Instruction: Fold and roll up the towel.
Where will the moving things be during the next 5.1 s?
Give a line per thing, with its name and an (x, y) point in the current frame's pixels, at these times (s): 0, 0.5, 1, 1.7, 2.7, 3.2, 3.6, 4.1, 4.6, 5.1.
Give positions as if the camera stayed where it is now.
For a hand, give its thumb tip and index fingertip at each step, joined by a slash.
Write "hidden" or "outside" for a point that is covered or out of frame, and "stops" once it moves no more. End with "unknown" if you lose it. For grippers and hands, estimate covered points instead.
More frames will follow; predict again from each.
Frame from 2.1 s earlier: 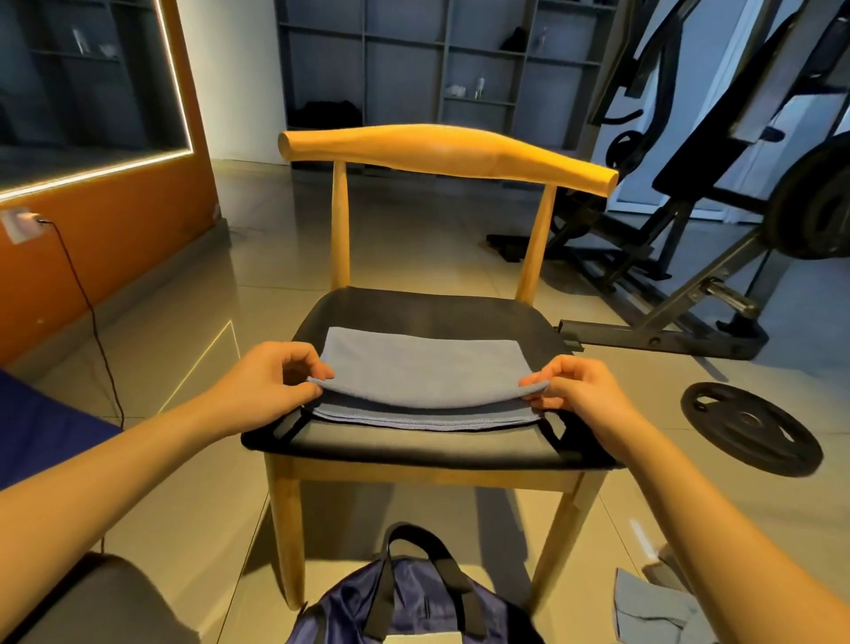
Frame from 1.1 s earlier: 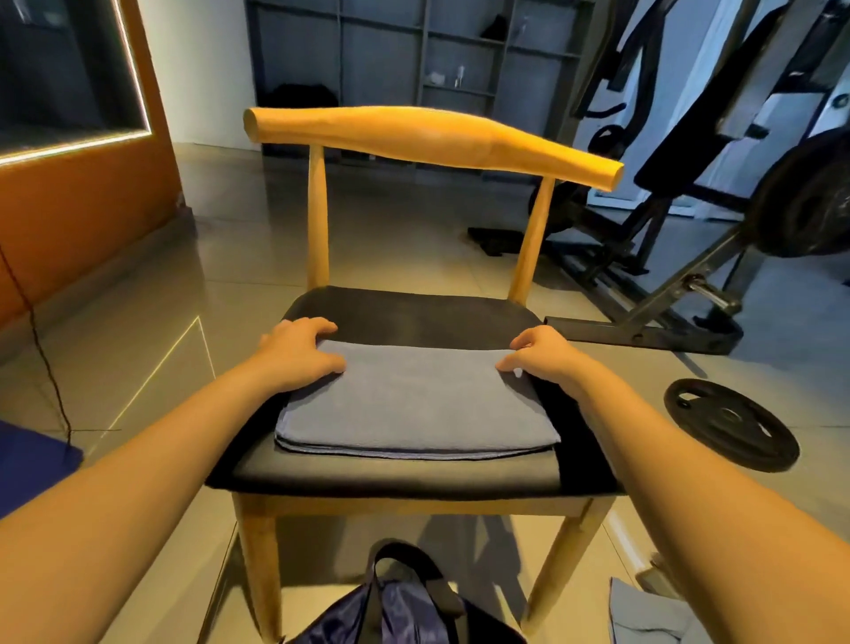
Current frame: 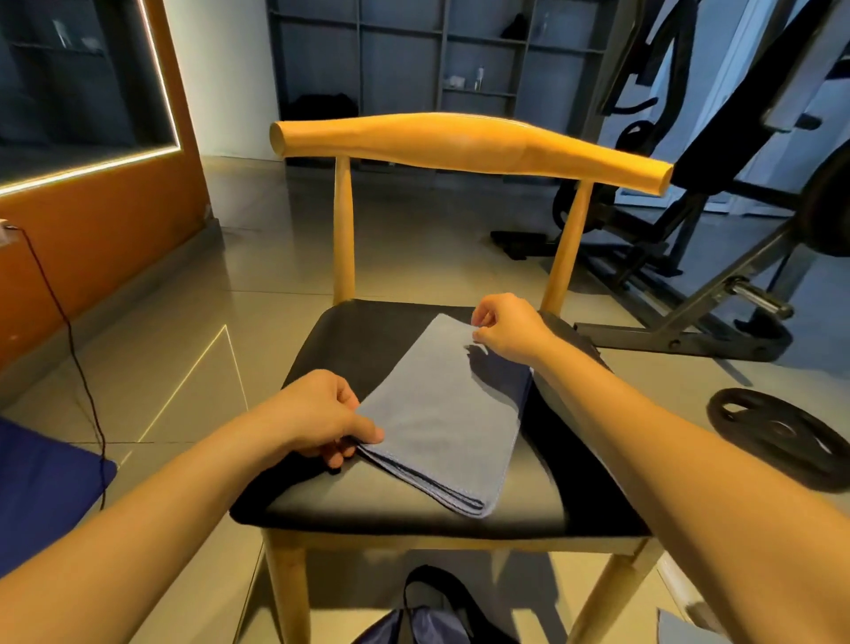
blue-gray towel: (445, 412) (449, 407) (454, 406) (468, 418) (470, 422) (466, 425) (470, 423) (472, 426) (475, 425) (479, 437)
left hand: (381, 436)/(357, 426) (379, 442)/(380, 437) (396, 476)/(391, 443) (418, 442)/(421, 450) (412, 444)/(406, 444) (403, 469)/(413, 444) (401, 434)/(386, 453) (411, 433)/(421, 432) (415, 433)/(414, 435) (423, 421)/(424, 424)
right hand: (476, 331)/(475, 327) (448, 507)/(460, 496) (473, 477)/(479, 484) (533, 472)/(540, 498) (536, 464)/(554, 487) (525, 501)/(524, 487) (534, 469)/(550, 494) (531, 470)/(533, 470) (539, 466)/(544, 475) (541, 469)/(532, 466)

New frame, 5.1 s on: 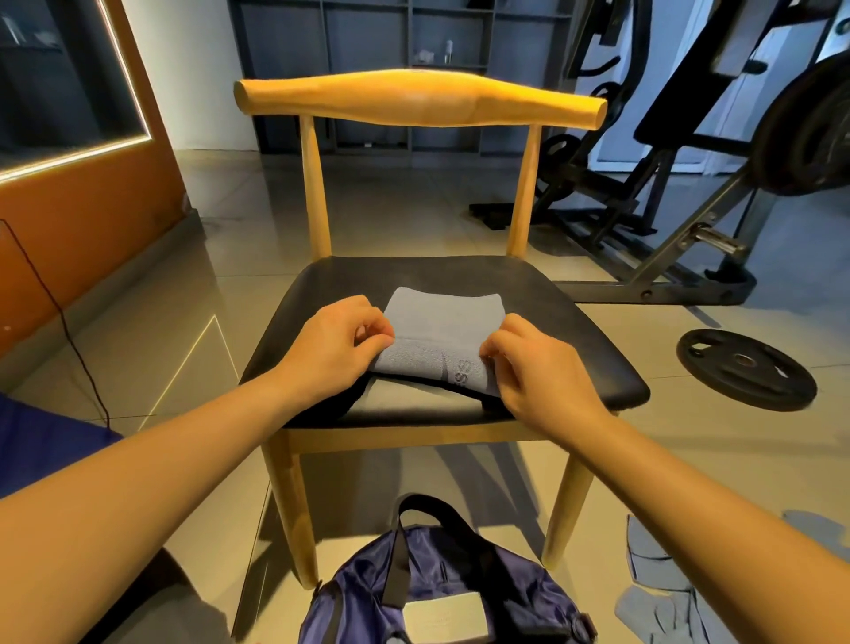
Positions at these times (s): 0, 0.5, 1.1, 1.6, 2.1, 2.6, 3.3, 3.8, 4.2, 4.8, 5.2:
blue-gray towel: (440, 341) (444, 338) (436, 341) (432, 334) (432, 328) (426, 325) (427, 315) (426, 308) (423, 306) (424, 318) (442, 339)
left hand: (391, 333)/(392, 336) (401, 346)/(400, 332) (417, 342)/(424, 333) (415, 320)/(421, 317) (408, 316)/(416, 307) (410, 312)/(416, 304) (411, 303)/(411, 294) (414, 302)/(410, 294) (414, 290)/(405, 302) (419, 312)/(394, 325) (439, 331)/(407, 333)
right hand: (493, 361)/(486, 360) (490, 345)/(494, 352) (470, 346)/(456, 341) (449, 346)/(443, 328) (453, 326)/(444, 309) (441, 318)/(435, 306) (443, 300)/(435, 303) (437, 289)/(434, 297) (434, 289)/(432, 292) (443, 294)/(437, 310) (462, 312)/(455, 330)

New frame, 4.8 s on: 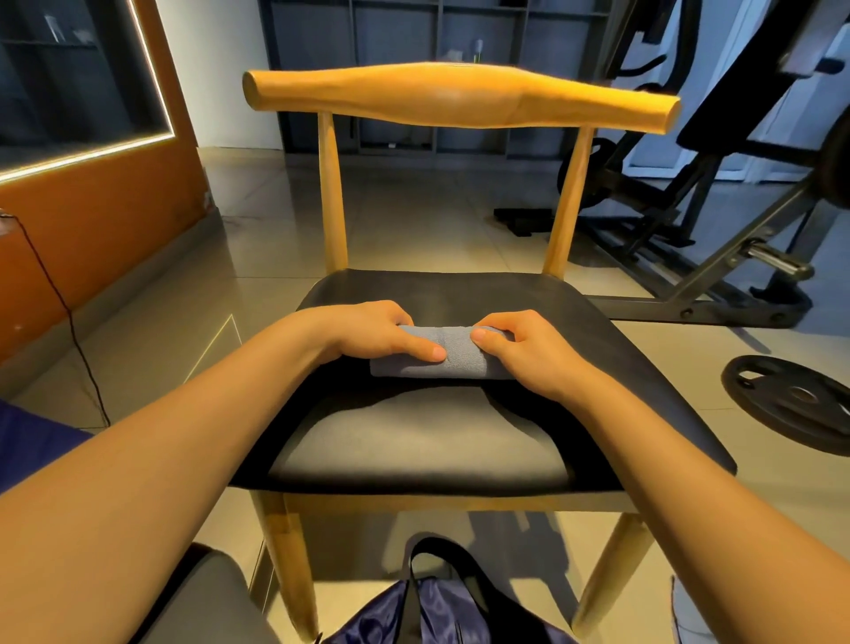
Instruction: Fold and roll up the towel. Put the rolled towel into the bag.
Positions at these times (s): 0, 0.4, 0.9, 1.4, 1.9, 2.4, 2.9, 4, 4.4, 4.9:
blue-gray towel: (452, 353) (474, 386) (629, 603) outside outside outside outside outside outside outside
navy duffel bag: (445, 616) (445, 616) (445, 616) (445, 616) (445, 616) outside outside outside outside outside
left hand: (446, 347)/(415, 358) (472, 379)/(432, 374) (600, 588)/(570, 539) (593, 643)/outside outside outside outside (467, 635)/outside outside outside
right hand: (475, 327)/(467, 344) (501, 355)/(490, 376) (629, 481)/(580, 516) outside outside outside outside outside outside outside

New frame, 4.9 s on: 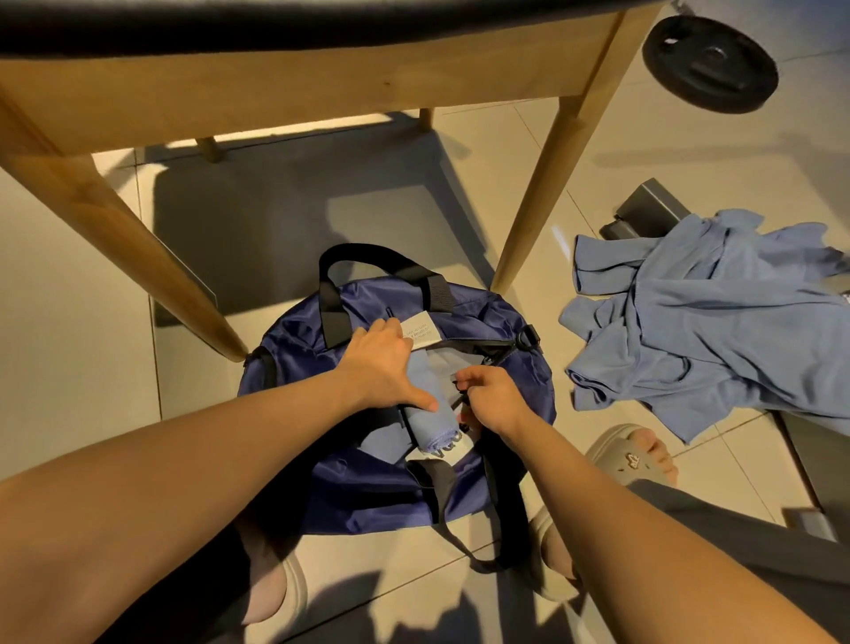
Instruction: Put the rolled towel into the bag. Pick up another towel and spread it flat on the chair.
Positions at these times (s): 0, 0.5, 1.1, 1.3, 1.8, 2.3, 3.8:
blue-gray towel: (737, 319) (737, 319) (737, 319) (737, 319) (737, 319) (691, 306) outside
navy duffel bag: (398, 418) (402, 421) (405, 419) (406, 419) (392, 296) stops
left hand: (437, 406)/(399, 363) (436, 410)/(404, 368) (434, 386)/(397, 357) (432, 379)/(397, 355) (537, 316)/(524, 318) (688, 289)/(670, 266) unknown
right hand: (477, 395)/(457, 385) (474, 439)/(469, 443) (472, 405)/(472, 421) (472, 403)/(472, 417) (627, 329)/(627, 347) (759, 291)/(765, 276) unknown

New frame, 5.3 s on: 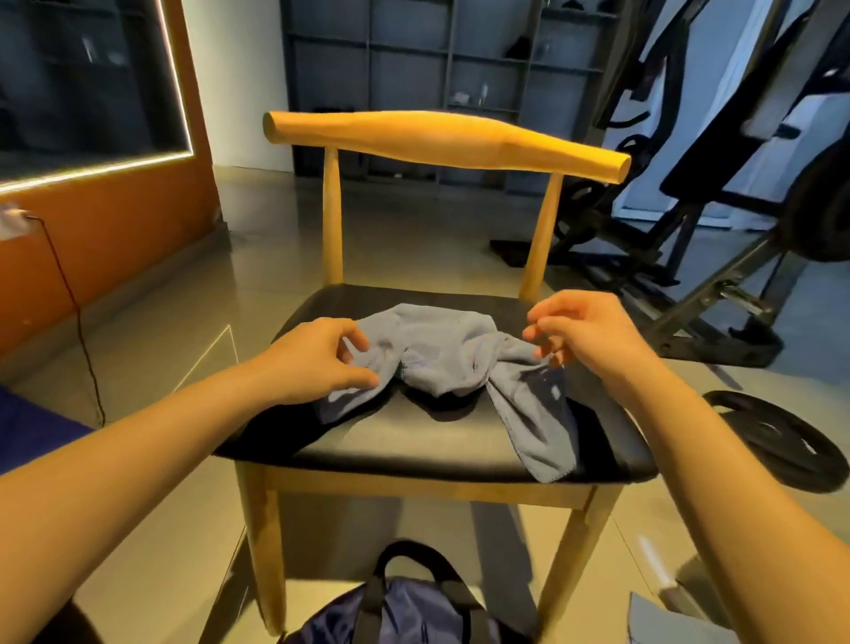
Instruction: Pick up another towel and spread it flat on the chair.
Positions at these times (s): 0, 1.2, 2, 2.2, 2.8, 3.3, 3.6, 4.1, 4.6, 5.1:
blue-gray towel: (449, 361) (461, 358) (478, 368) (480, 368) (463, 367) (497, 363) (497, 365) (485, 383) (486, 391) (490, 394)
left hand: (380, 380)/(370, 356) (393, 319)/(388, 323) (438, 373)/(449, 384) (442, 386)/(450, 389) (377, 310)/(382, 319) (450, 228)/(456, 242) (472, 265)/(484, 280) (492, 305)/(497, 312) (512, 317)/(506, 315) (516, 322)/(507, 320)
right hand: (546, 330)/(530, 326) (590, 370)/(587, 385) (583, 408)/(591, 412) (551, 372)/(570, 376) (547, 341)/(568, 362) (601, 305)/(592, 306) (571, 288)/(547, 286) (530, 310)/(517, 327) (512, 306)/(503, 325) (525, 318)/(516, 327)

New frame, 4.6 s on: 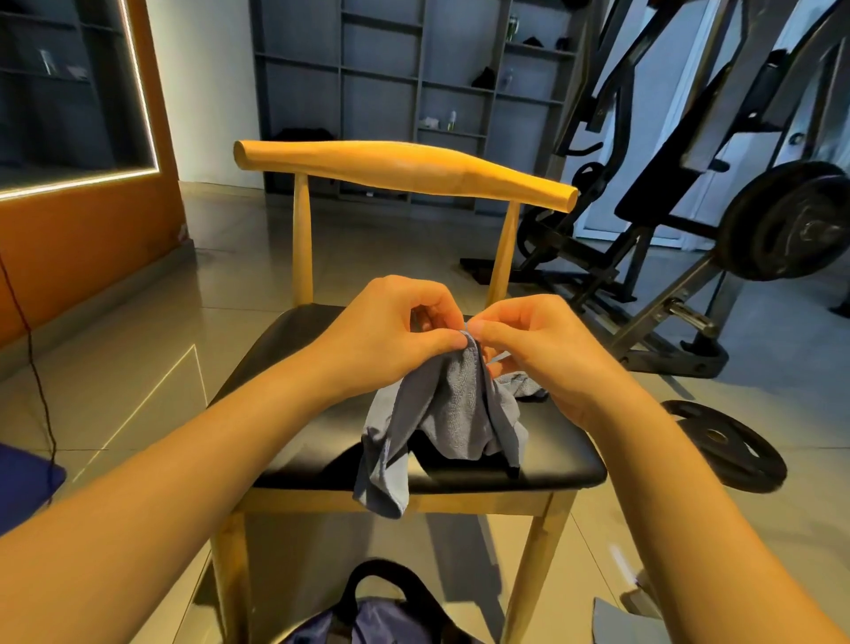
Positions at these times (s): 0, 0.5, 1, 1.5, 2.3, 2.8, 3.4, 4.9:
blue-gray towel: (445, 405) (448, 408) (482, 406) (502, 412) (468, 401) (473, 394) (470, 393) (457, 320)
left hand: (467, 336)/(463, 335) (472, 341)/(464, 340) (399, 411)/(405, 415) (430, 368)/(444, 364) (427, 383)/(411, 387) (411, 332)/(426, 331) (429, 328)/(426, 327) (298, 219)/(291, 207)
right hand: (468, 326)/(461, 344) (480, 337)/(473, 346) (596, 389)/(606, 396) (602, 404)/(596, 413) (496, 349)/(505, 360) (485, 334)/(470, 338) (473, 351)/(453, 357) (600, 244)/(593, 241)

